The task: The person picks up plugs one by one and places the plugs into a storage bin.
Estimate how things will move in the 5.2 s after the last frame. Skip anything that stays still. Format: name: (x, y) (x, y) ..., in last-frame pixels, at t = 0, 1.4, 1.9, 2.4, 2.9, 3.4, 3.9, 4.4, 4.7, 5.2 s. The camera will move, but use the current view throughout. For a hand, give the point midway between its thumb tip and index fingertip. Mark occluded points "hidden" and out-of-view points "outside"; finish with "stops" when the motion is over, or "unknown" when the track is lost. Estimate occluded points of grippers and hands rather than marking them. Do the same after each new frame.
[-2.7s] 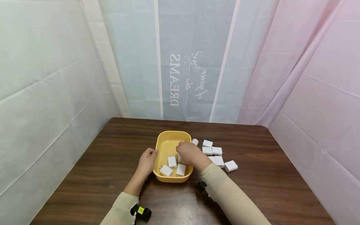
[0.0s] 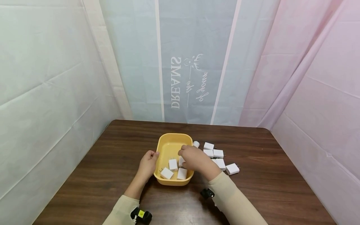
right hand: (184, 161) (199, 150) (203, 155) (204, 156) (204, 158) (199, 157) (194, 155) (193, 155) (194, 156) (197, 154)

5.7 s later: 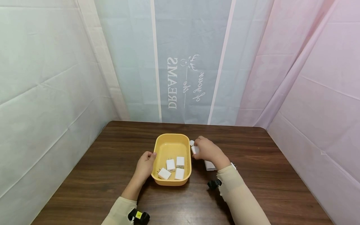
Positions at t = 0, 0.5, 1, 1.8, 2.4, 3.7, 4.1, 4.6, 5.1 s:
white plug adapter: (195, 150) (196, 148) (192, 147) (181, 148) (178, 148) (176, 148) stops
right hand: (197, 152) (197, 150) (193, 150) (182, 151) (179, 151) (177, 150) (178, 151) stops

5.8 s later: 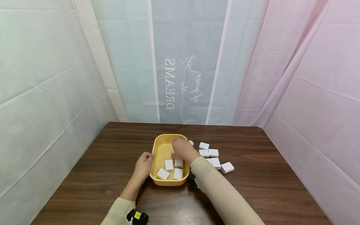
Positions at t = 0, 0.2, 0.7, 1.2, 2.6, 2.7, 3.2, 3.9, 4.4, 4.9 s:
right hand: (175, 153) (175, 153) (175, 152) (176, 151) (197, 156) (199, 157) (206, 164) (210, 167) stops

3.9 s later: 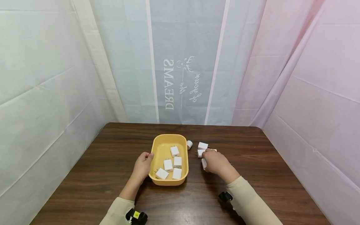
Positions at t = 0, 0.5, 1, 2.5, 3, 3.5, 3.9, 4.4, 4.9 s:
white plug adapter: (204, 164) (204, 164) (204, 164) (197, 155) (190, 152) (183, 151) (176, 153) (170, 154) (165, 156)
right hand: (208, 167) (209, 164) (209, 164) (198, 156) (190, 154) (183, 154) (177, 155) (171, 156) (166, 158)

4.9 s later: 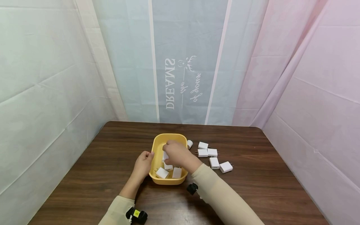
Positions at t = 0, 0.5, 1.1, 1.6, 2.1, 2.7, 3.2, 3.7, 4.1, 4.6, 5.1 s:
white plug adapter: (165, 156) (162, 158) (158, 158) (159, 160) stops
right hand: (166, 158) (163, 161) (159, 161) (160, 163) (160, 163) (161, 162) (163, 159) (166, 157) (171, 155) (180, 151) (187, 147)

